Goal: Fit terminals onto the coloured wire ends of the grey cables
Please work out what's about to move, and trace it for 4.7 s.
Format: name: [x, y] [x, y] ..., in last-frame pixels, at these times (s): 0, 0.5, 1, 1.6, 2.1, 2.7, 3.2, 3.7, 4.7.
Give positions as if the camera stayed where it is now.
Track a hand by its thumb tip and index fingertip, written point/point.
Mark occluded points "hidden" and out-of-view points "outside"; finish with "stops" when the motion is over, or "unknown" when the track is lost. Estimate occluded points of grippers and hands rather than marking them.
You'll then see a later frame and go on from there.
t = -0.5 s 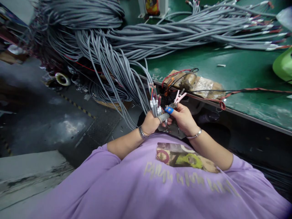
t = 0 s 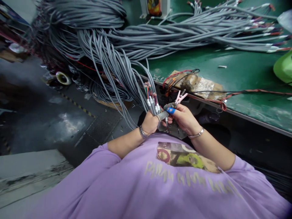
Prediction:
bunch of grey cables with coloured wire ends: [153, 106] [152, 106] [150, 107] [156, 105] [163, 110] [159, 109] [161, 100] [162, 100] [160, 100]
left hand: [172, 112]/[167, 114] [170, 111]/[164, 113] [169, 110]/[164, 112] [172, 115]/[167, 117] [175, 122]/[169, 125] [173, 121]/[168, 122] [179, 110]/[173, 113] [179, 109]/[174, 114] [177, 108]/[172, 112]
right hand: [166, 110]/[168, 111] [167, 106]/[170, 110] [166, 107]/[168, 109] [179, 110]/[173, 110] [174, 118]/[176, 117] [175, 108]/[176, 110] [189, 85]/[176, 95] [190, 85]/[177, 95] [187, 87]/[177, 95]

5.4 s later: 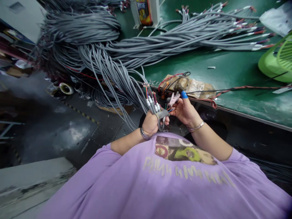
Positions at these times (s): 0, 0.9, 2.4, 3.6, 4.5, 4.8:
bunch of grey cables with coloured wire ends: [153, 105] [154, 108] [156, 105] [154, 105] [161, 112] [155, 109]
left hand: [168, 110]/[165, 113] [170, 112]/[166, 118] [173, 108]/[170, 113] [171, 107]/[168, 113] [175, 119]/[169, 122] [172, 113]/[167, 116]
right hand: [183, 89]/[171, 101] [167, 110]/[171, 112] [182, 87]/[171, 97] [181, 88]/[171, 98] [167, 112]/[168, 114] [172, 111]/[172, 111]

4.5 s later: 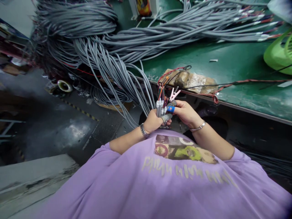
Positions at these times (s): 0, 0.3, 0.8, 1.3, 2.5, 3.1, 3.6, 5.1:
bunch of grey cables with coloured wire ends: [160, 108] [155, 106] [154, 105] [155, 106] [157, 98] [158, 99] [153, 103] [153, 101]
left hand: [175, 115]/[169, 118] [172, 109]/[167, 112] [171, 109]/[167, 113] [172, 110]/[168, 114] [175, 106]/[171, 109] [175, 106]/[170, 111] [171, 108]/[167, 111] [171, 104]/[168, 109]
right hand: [167, 108]/[168, 110] [172, 107]/[172, 107] [168, 107]/[171, 108] [167, 106]/[171, 108] [182, 83]/[170, 93] [182, 83]/[171, 93] [186, 83]/[170, 96] [181, 84]/[171, 94]

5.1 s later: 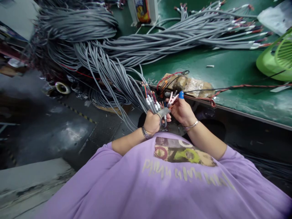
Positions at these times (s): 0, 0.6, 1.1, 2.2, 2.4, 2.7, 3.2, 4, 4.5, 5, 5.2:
bunch of grey cables with coloured wire ends: [153, 105] [153, 105] [152, 109] [150, 108] [151, 107] [149, 109] [153, 110] [150, 117] [150, 113] [153, 114] [154, 114]
left hand: [170, 107]/[167, 112] [170, 108]/[166, 112] [168, 111]/[165, 114] [168, 110]/[167, 108] [169, 110]/[167, 108] [167, 111]/[166, 110] [170, 116]/[168, 109] [165, 126]/[167, 114] [169, 121]/[165, 118] [167, 116]/[165, 120] [170, 120]/[166, 123]
right hand: [179, 88]/[170, 97] [183, 88]/[170, 96] [169, 109]/[170, 110] [181, 88]/[170, 97] [179, 86]/[171, 96] [184, 89]/[172, 99] [185, 107]/[184, 109] [162, 122]/[163, 120] [160, 123]/[163, 120] [164, 116]/[165, 113] [163, 113]/[166, 114]

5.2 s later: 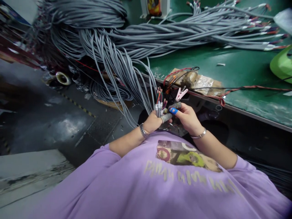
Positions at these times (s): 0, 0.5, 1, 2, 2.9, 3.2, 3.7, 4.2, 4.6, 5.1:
bunch of grey cables with coloured wire ends: [159, 109] [151, 105] [151, 105] [155, 107] [151, 105] [151, 104] [153, 106] [152, 103] [156, 98] [160, 97]
left hand: [176, 116]/[170, 119] [169, 106]/[165, 111] [169, 107]/[166, 112] [173, 109]/[168, 115] [169, 107]/[166, 112] [169, 107]/[166, 111] [171, 110]/[166, 115] [170, 106]/[166, 110] [173, 108]/[167, 111] [173, 106]/[166, 108]
right hand: [169, 109]/[172, 110] [170, 108]/[172, 110] [170, 108]/[173, 110] [171, 103]/[172, 108] [169, 112]/[172, 114] [169, 113]/[171, 114] [170, 109]/[172, 109] [172, 109]/[174, 110] [190, 90]/[179, 101] [187, 84]/[177, 94]

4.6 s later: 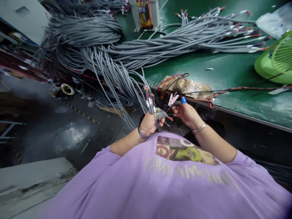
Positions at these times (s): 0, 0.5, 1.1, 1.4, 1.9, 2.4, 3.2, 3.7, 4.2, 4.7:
bunch of grey cables with coloured wire ends: [151, 105] [155, 103] [157, 103] [156, 103] [153, 105] [155, 104] [155, 105] [152, 103] [154, 106] [153, 107]
right hand: [181, 95]/[174, 105] [178, 91]/[170, 100] [177, 90]/[170, 96] [181, 91]/[171, 100] [175, 94]/[170, 101] [175, 93]/[170, 98] [178, 90]/[171, 98] [174, 96]/[172, 101] [179, 91]/[169, 99] [183, 90]/[171, 101]

